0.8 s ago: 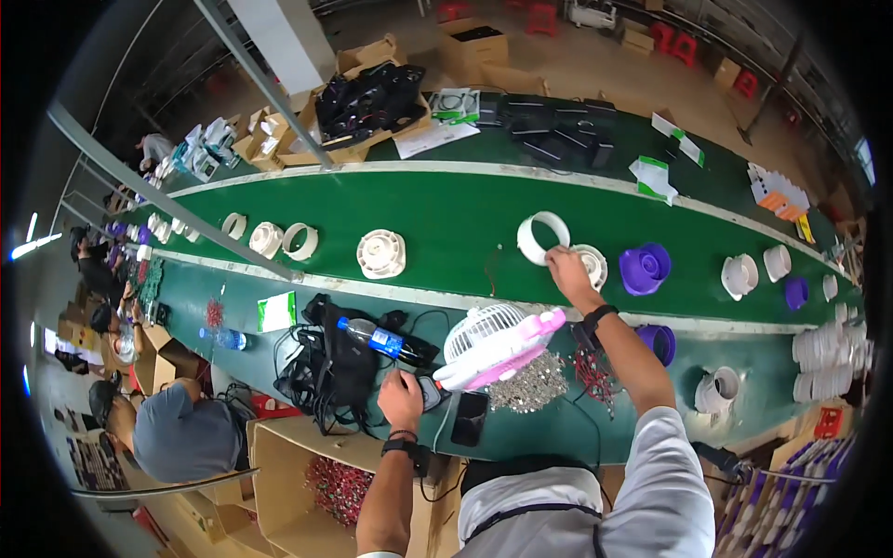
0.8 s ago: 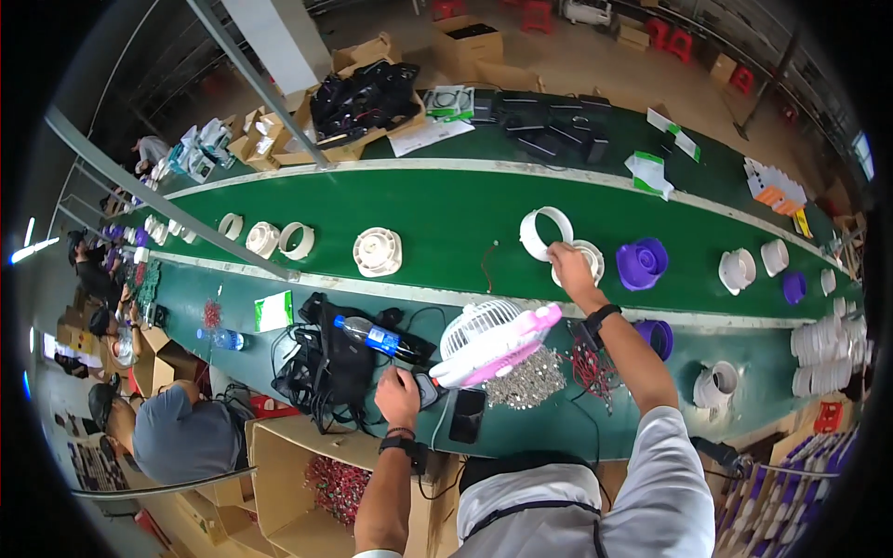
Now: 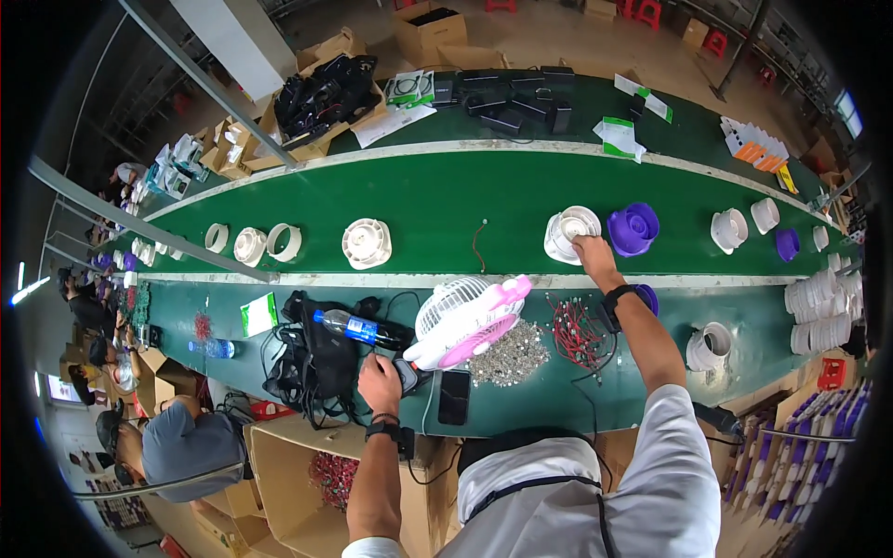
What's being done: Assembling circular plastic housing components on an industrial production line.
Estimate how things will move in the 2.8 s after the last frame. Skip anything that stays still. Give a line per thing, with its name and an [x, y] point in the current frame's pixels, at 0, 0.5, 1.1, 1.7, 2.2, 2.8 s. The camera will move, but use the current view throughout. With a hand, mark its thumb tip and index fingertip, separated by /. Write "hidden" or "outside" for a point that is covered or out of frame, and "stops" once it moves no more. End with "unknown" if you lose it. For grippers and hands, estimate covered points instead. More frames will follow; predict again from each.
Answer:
white plastic ring: [578, 227] [586, 230] [598, 232] [611, 236] [606, 236] [629, 238]
left hand: [379, 357]/[380, 362] [378, 357]/[379, 362] [377, 356]/[378, 363] [375, 358]/[368, 355] [363, 357]/[356, 357] [372, 362]/[374, 367]
right hand: [574, 246]/[574, 245] [580, 247]/[580, 246] [592, 246]/[592, 245] [598, 239]/[601, 237] [587, 232]/[591, 232] [531, 259]/[539, 241]

